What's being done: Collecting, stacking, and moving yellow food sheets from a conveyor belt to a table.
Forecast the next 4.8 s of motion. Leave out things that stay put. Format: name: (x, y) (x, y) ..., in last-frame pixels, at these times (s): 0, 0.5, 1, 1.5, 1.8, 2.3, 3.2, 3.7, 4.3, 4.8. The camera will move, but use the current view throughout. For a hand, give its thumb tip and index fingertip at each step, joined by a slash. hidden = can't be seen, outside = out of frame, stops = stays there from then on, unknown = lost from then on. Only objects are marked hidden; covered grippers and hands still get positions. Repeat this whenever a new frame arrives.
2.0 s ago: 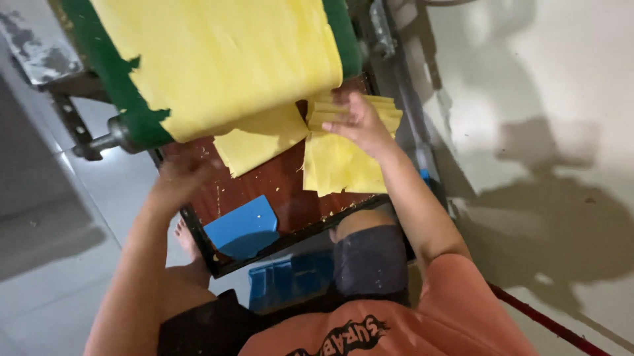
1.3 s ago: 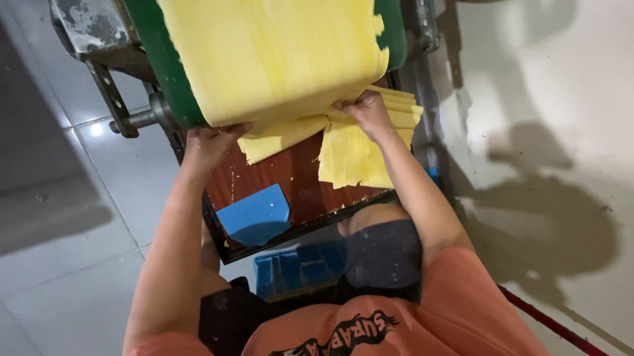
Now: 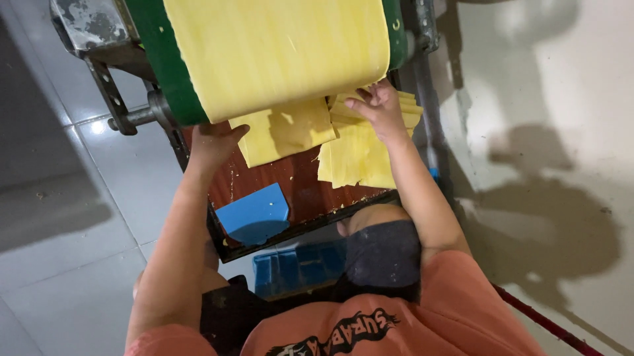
stack of folded yellow dough sheets: (363, 146) (363, 146) (363, 146) (363, 146) (363, 146) (363, 146) (363, 146) (363, 146) (379, 144) (367, 194)
long yellow dough sheet: (282, 74) (286, 75) (289, 79) (291, 86) (291, 93) (284, 130) (291, 130) (243, 151) (300, 181) (487, 130)
left hand: (246, 126)/(234, 120) (265, 115)/(249, 109) (255, 117)/(244, 110) (252, 133)/(235, 149) (229, 127)/(220, 132) (233, 155)/(246, 153) (258, 125)/(245, 128) (222, 163)/(217, 172) (288, 190)/(274, 193) (455, 160)/(448, 149)
right hand: (341, 105)/(358, 73) (350, 96)/(367, 85) (344, 95)/(351, 92) (320, 107)/(333, 114) (337, 107)/(352, 80) (344, 127)/(328, 124) (336, 92)/(338, 87) (362, 155)/(371, 129) (364, 195)/(359, 182) (375, 205)/(366, 191)

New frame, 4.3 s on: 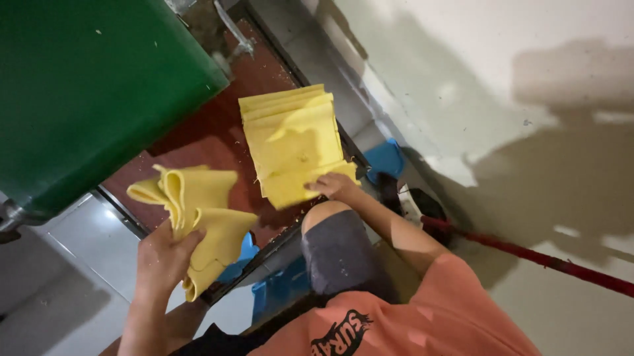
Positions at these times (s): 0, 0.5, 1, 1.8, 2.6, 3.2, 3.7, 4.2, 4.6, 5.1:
stack of folded yellow dough sheets: (295, 146) (299, 198) (301, 189) (294, 141) (290, 130) (290, 129) (216, 181) (214, 186) (214, 195) (193, 198)
long yellow dough sheet: (196, 220) (325, 111) (303, 142) (298, 134) hidden hidden hidden hidden hidden hidden
left hand: (197, 230)/(192, 235) (315, 147)/(308, 139) (271, 164)/(248, 143) (266, 197)/(291, 181) (284, 153)/(248, 153) (277, 143)/(262, 147) (208, 203)/(199, 213) (208, 204)/(196, 207) (213, 200)/(198, 209) (193, 200)/(196, 214)
right hand: (316, 195)/(305, 185) (326, 201)/(312, 191) (325, 193)/(320, 185) (330, 180)/(322, 166) (308, 148)/(310, 126) (327, 131)/(326, 132) (271, 177)/(278, 171) (249, 184)/(256, 173) (260, 183)/(263, 174) (254, 181)/(265, 176)

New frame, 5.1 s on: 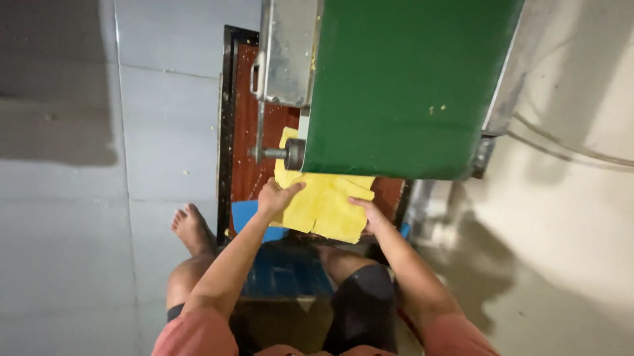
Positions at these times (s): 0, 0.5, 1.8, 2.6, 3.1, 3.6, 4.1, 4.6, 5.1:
stack of folded yellow dough sheets: (325, 198) (306, 352) hidden hidden hidden hidden hidden hidden hidden
left hand: (312, 190)/(287, 190) outside/(243, 330) unknown
right hand: (344, 203)/(344, 199) (359, 352)/(357, 318) unknown

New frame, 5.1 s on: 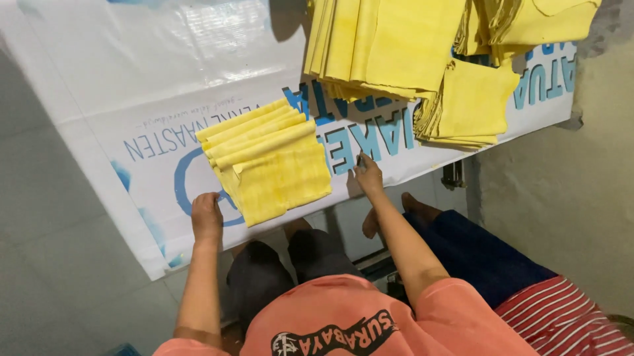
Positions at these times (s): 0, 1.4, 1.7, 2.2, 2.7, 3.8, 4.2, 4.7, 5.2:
left hand: (214, 197)/(217, 196) (250, 167)/(240, 177) (233, 217)/(227, 212) outside outside outside outside outside outside
right hand: (355, 166)/(362, 153) (271, 193)/(250, 168) (269, 209)/(251, 174) (311, 194)/(300, 174) (288, 241)/(284, 225) outside outside outside outside

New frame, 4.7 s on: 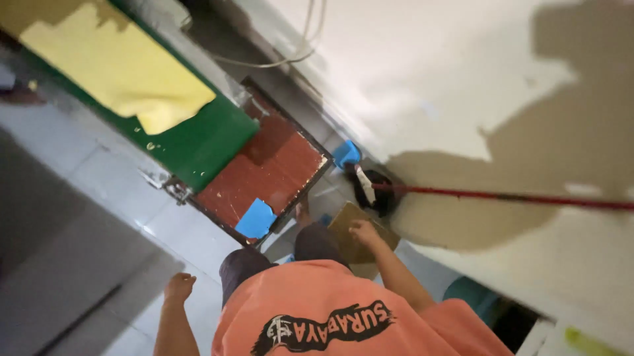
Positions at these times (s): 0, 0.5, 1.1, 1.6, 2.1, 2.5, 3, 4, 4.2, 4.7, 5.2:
long yellow dough sheet: (124, 64) (124, 64) (124, 64) (124, 64) (124, 64) (124, 64) (124, 64) (124, 64) (124, 64) (124, 64) (232, 143)
blue plastic dough scraper: (256, 220) (256, 220) (256, 220) (260, 211) (258, 210) (228, 188) (257, 209) (286, 181) (270, 199) (260, 172) (254, 209)
left hand: (197, 274)/(192, 274) (270, 248)/(268, 248) (278, 225)/(273, 224) (265, 213)/(250, 211) (252, 214)/(244, 212) (242, 217)/(239, 215) (226, 226)/(222, 223) (264, 221)/(239, 216) (275, 211)/(252, 202) (242, 187)/(230, 185) (232, 187)/(230, 190)
right hand: (348, 228)/(349, 221) (300, 176)/(301, 169) (264, 163)/(264, 157) (286, 157)/(285, 147) (269, 208)/(278, 192) (239, 182)/(233, 184) (265, 208)/(260, 209) (292, 185)/(295, 178) (275, 204)/(278, 196) (262, 174)/(265, 170) (269, 168)/(281, 164)

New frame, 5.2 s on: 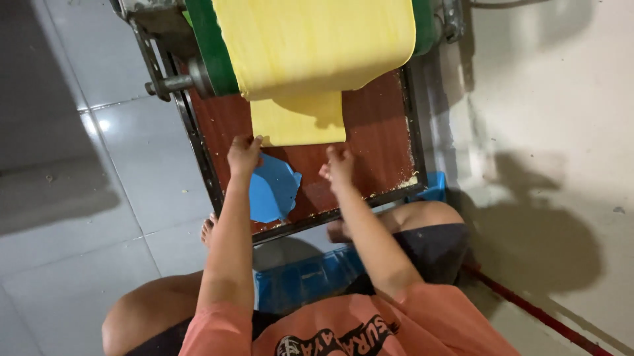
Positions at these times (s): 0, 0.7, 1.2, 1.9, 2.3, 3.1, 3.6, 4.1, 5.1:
long yellow dough sheet: (309, 67) (303, 63) (304, 70) (298, 70) (311, 85) (309, 82) (303, 81) (301, 75) (313, 69)
left hand: (259, 137)/(252, 139) (268, 145)/(247, 144) (269, 138)/(264, 145) (269, 136)/(260, 139) (258, 114)/(251, 87) (265, 114)/(258, 99) (268, 125)/(253, 128) (257, 146)/(245, 125) (274, 112)/(273, 91)
right hand: (330, 145)/(345, 150) (337, 128)/(363, 112) (338, 119)/(344, 124) (335, 126)/(348, 122) (363, 92)/(377, 72) (351, 97)/(355, 81) (334, 106)/(346, 109) (340, 103)/(336, 97) (373, 90)/(372, 77)

